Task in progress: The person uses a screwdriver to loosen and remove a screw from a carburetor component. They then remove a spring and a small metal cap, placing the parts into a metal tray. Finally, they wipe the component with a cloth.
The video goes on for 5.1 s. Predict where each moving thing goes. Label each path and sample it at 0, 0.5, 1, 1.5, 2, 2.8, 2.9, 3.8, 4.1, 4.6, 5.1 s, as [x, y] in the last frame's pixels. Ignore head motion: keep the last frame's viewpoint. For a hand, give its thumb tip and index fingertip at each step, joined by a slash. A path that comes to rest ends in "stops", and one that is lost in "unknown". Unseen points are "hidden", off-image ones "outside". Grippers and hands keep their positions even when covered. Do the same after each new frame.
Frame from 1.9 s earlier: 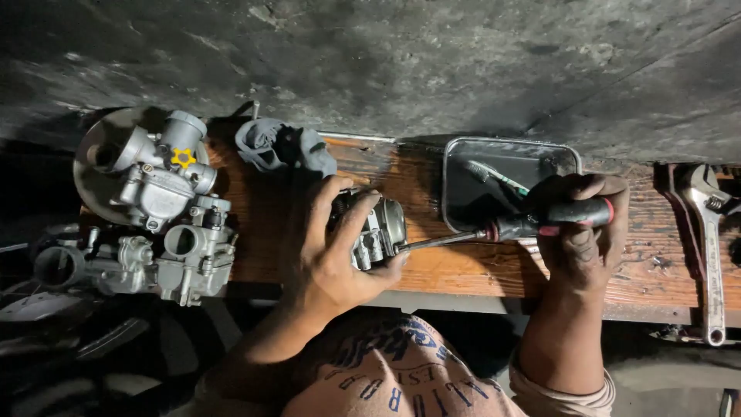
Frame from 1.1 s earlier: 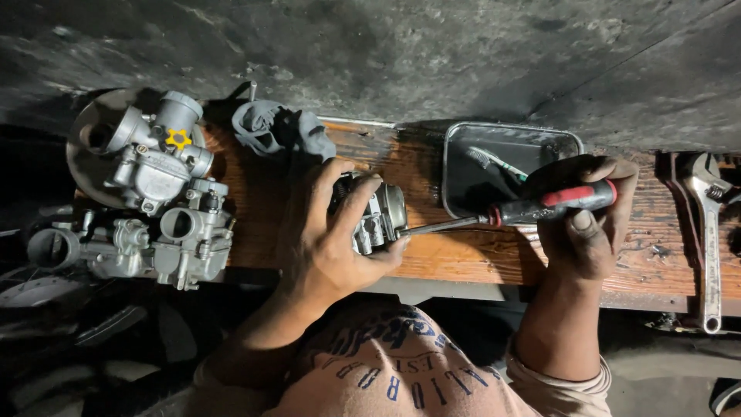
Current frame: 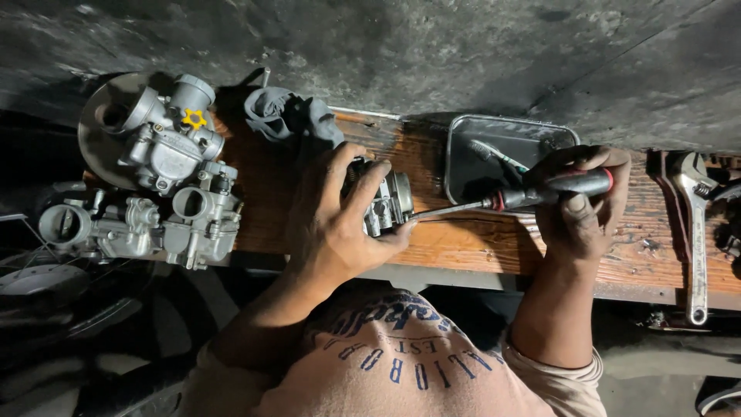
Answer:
right hand: [573, 199]/[594, 169] [583, 191]/[596, 160] [594, 201]/[589, 172] [577, 207]/[595, 167] [578, 198]/[585, 172] [593, 187]/[601, 160] [587, 191]/[599, 167] [576, 203]/[580, 172] [601, 162]/[588, 171] [577, 203]/[587, 170] [588, 190]/[585, 168]

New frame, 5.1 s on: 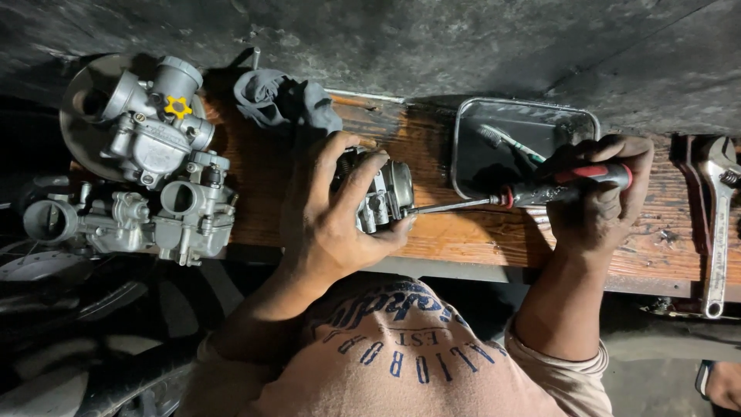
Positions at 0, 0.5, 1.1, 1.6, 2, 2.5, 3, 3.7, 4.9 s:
right hand: [610, 187]/[606, 160] [596, 203]/[613, 163] [598, 185]/[619, 156] [610, 204]/[623, 155] [593, 198]/[620, 160] [595, 187]/[613, 159] [597, 209]/[604, 164] [596, 200]/[605, 170] [616, 219]/[606, 164]

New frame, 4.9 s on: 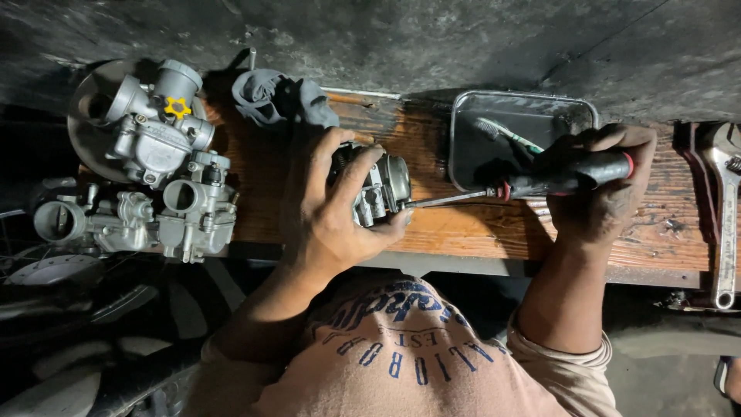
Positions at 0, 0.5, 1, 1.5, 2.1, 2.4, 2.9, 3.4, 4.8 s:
red and black screwdriver: [521, 185] [522, 183] [519, 182] [516, 181] [528, 178] [538, 167] [530, 162] [512, 174] [515, 178]
carburetor with round metal cap: [372, 185] [371, 185] [370, 185] [368, 185] [369, 184] [368, 186] [343, 188] [350, 189] [368, 189]
left hand: [402, 204]/[376, 154] [400, 203]/[376, 154] [400, 203]/[376, 153] [397, 205]/[372, 151] [398, 204]/[374, 154] [396, 205]/[370, 152] [359, 224]/[342, 152] [361, 229]/[355, 157] [387, 225]/[372, 158]
right hand: [611, 204]/[601, 150] [585, 187]/[608, 154] [584, 183]/[614, 151] [590, 168]/[605, 150] [589, 175]/[621, 146] [598, 170]/[631, 145] [589, 168]/[624, 146] [563, 177]/[599, 150] [575, 189]/[611, 167]

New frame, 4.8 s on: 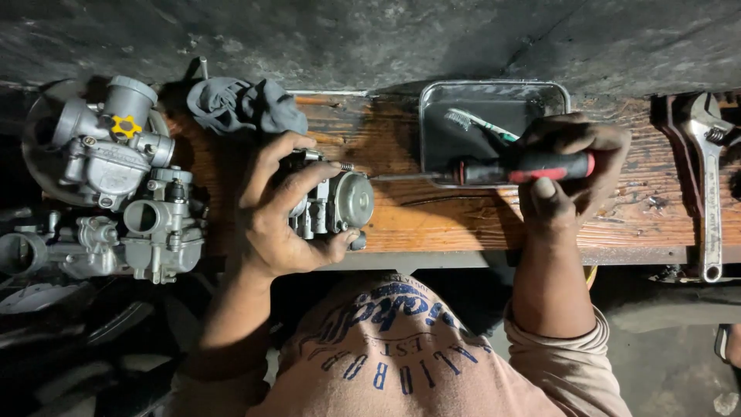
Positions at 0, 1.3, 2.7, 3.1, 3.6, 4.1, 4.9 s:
red and black screwdriver: [484, 171] [483, 167] [484, 143] [483, 157] [483, 160] stops
right hand: [543, 180]/[579, 153] [533, 159]/[564, 138] [535, 118]/[551, 108] [529, 172]/[576, 126] [549, 157]/[575, 130] [546, 168]/[575, 143] [549, 177]/[578, 137]

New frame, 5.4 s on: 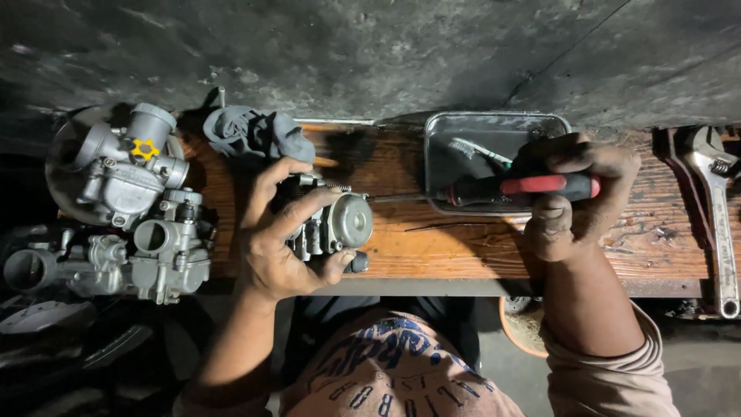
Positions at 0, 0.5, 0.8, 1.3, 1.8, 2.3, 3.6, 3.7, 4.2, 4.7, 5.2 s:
right hand: [556, 204]/[577, 166] [552, 209]/[581, 165] [543, 211]/[578, 174] [542, 208]/[575, 166] [546, 204]/[570, 165] [547, 210]/[562, 163] [544, 209]/[568, 159] [542, 210]/[570, 161] [552, 210]/[566, 157] [543, 207]/[570, 162] [547, 206]/[566, 164]

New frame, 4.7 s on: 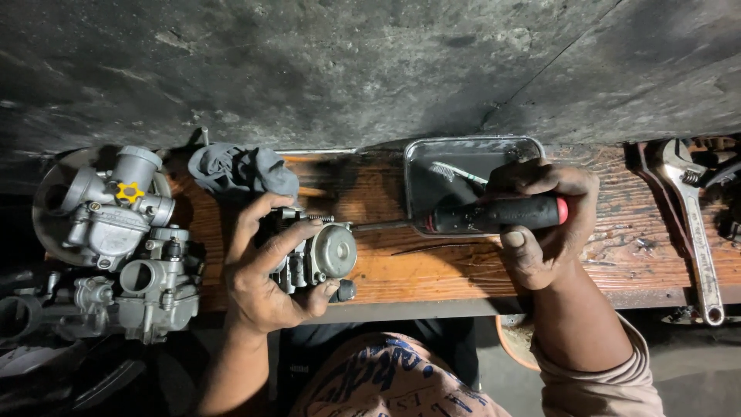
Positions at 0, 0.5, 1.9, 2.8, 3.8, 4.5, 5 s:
right hand: [514, 233]/[537, 188] [518, 232]/[534, 189] [518, 237]/[526, 205] [512, 255]/[520, 224] [519, 254]/[528, 207] [508, 253]/[549, 205] [510, 248]/[530, 218]

